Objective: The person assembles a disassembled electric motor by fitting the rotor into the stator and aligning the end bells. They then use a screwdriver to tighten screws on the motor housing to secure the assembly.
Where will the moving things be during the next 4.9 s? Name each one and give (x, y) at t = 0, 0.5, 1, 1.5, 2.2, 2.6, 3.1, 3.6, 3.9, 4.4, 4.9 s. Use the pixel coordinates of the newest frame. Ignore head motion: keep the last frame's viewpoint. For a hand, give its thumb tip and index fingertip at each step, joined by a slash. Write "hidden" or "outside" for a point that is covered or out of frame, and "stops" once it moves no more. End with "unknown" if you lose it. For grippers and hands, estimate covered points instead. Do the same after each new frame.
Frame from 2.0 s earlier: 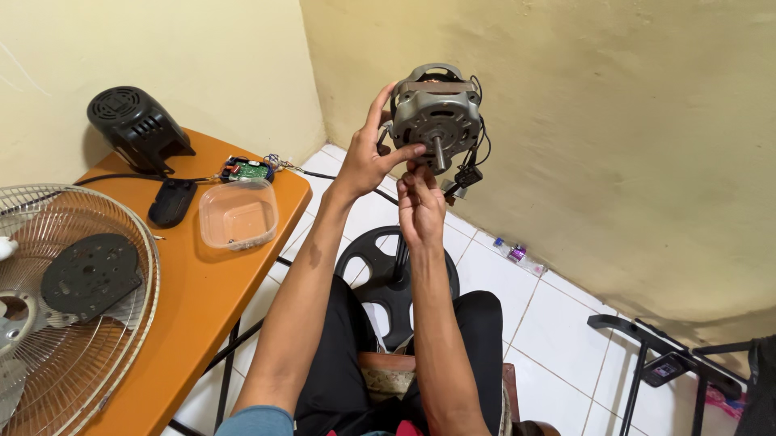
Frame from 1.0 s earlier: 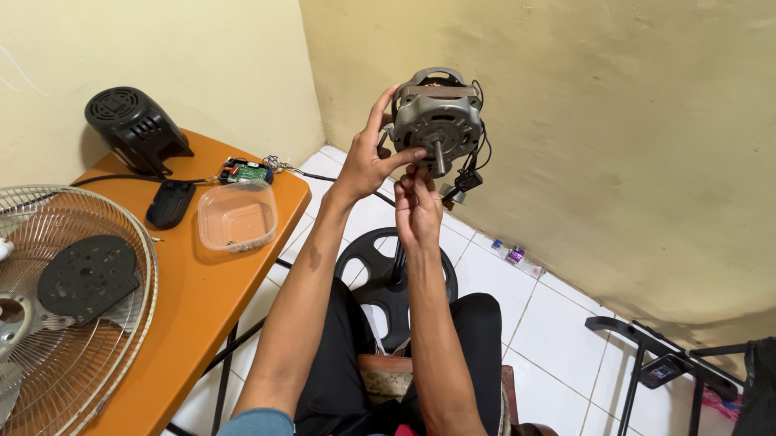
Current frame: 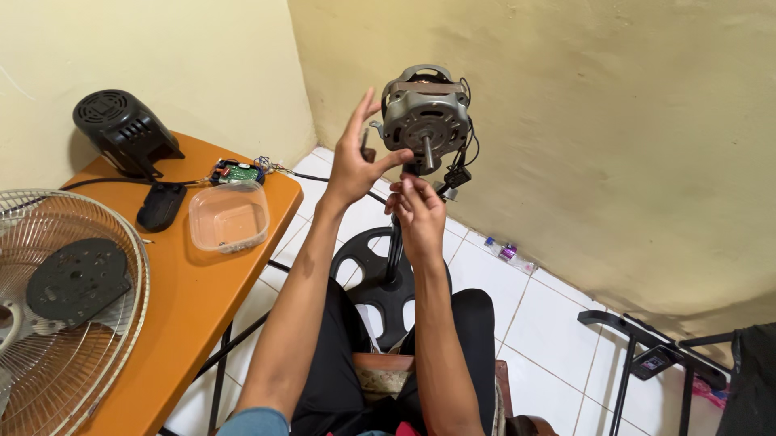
black-handled screwdriver: (367, 148) (400, 186) (424, 188) stops
left hand: (410, 156)/(369, 88) (405, 193)/(416, 186) (403, 127)/(362, 64) (410, 130)/(382, 76) (410, 132)/(383, 78) (412, 133)/(384, 80) (410, 135)/(383, 82) stops
right hand: (409, 182)/(401, 176) (392, 220)/(407, 192) (415, 204)/(422, 190) (412, 202)/(421, 186) (413, 195)/(423, 182) (411, 192)/(422, 182) (422, 192)/(430, 185) (418, 193)/(418, 184) (412, 191)/(423, 184) stops

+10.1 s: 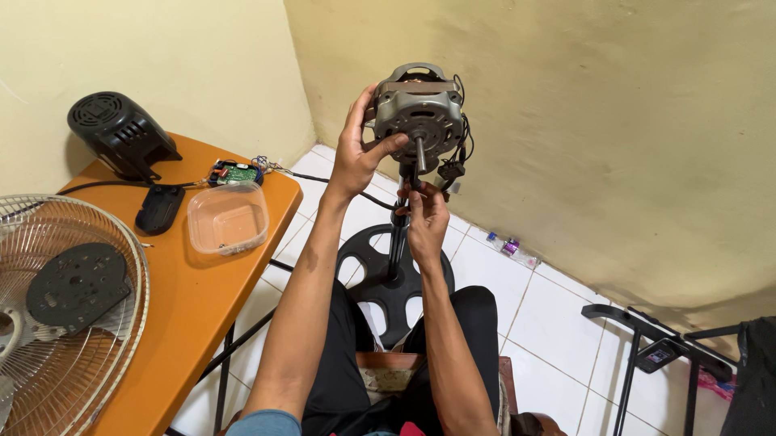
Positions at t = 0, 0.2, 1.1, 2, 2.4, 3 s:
black-handled screwdriver: (416, 183) (414, 183) (411, 193) (391, 191) (394, 191) (391, 185)
left hand: (405, 139)/(378, 86) (407, 140)/(378, 86) (394, 163)/(367, 116) (399, 196)/(400, 187) (403, 199)/(401, 187) (398, 191)/(396, 177)
right hand: (416, 191)/(414, 183) (415, 191)/(412, 183) (404, 201)/(406, 195) (421, 195)/(425, 185) (399, 110)/(405, 56) (397, 103)/(410, 60)

